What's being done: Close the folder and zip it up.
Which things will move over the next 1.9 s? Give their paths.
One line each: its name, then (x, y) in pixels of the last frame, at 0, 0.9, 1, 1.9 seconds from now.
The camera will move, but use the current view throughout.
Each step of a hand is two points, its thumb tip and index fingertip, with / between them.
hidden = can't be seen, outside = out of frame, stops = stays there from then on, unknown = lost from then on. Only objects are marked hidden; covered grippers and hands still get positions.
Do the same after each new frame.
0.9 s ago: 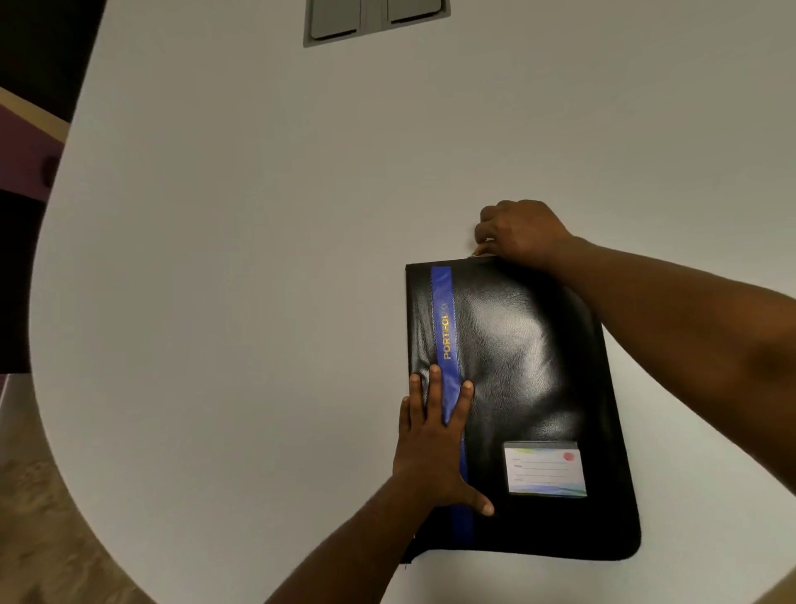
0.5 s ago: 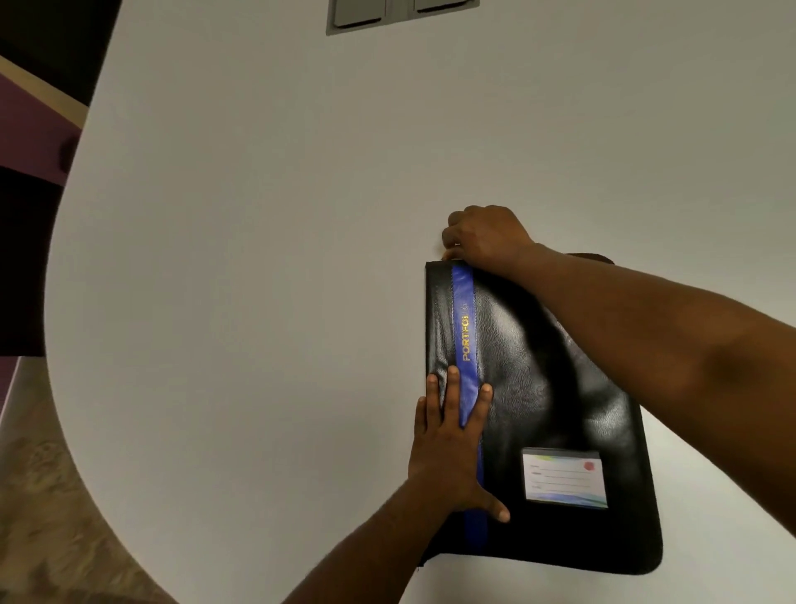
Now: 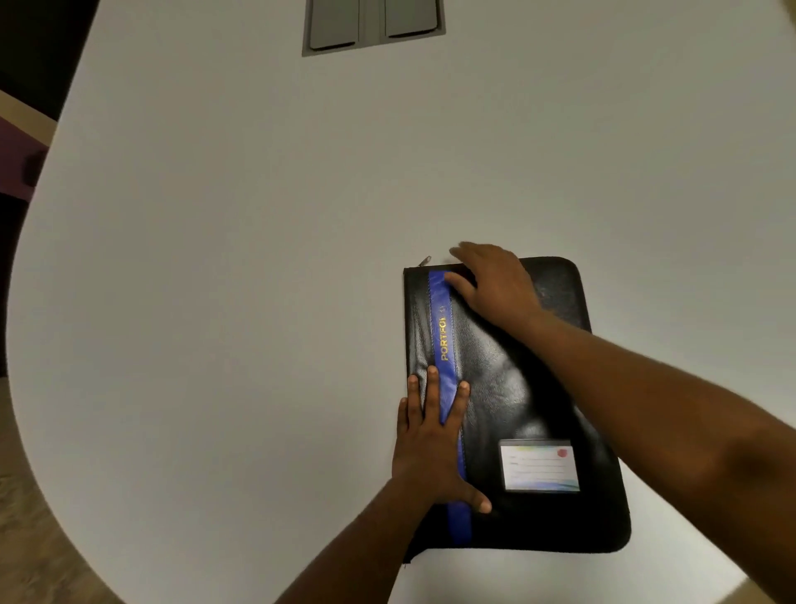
black portfolio folder with blue stripe: (510, 399) (493, 397) (483, 389) (454, 334)
left hand: (492, 501)/(466, 382) (476, 480)/(454, 421) (466, 467)/(443, 411) (425, 394)/(399, 342)
right hand: (450, 274)/(457, 252) (525, 435)/(548, 386) (515, 424)/(537, 378) (480, 364)/(498, 315)

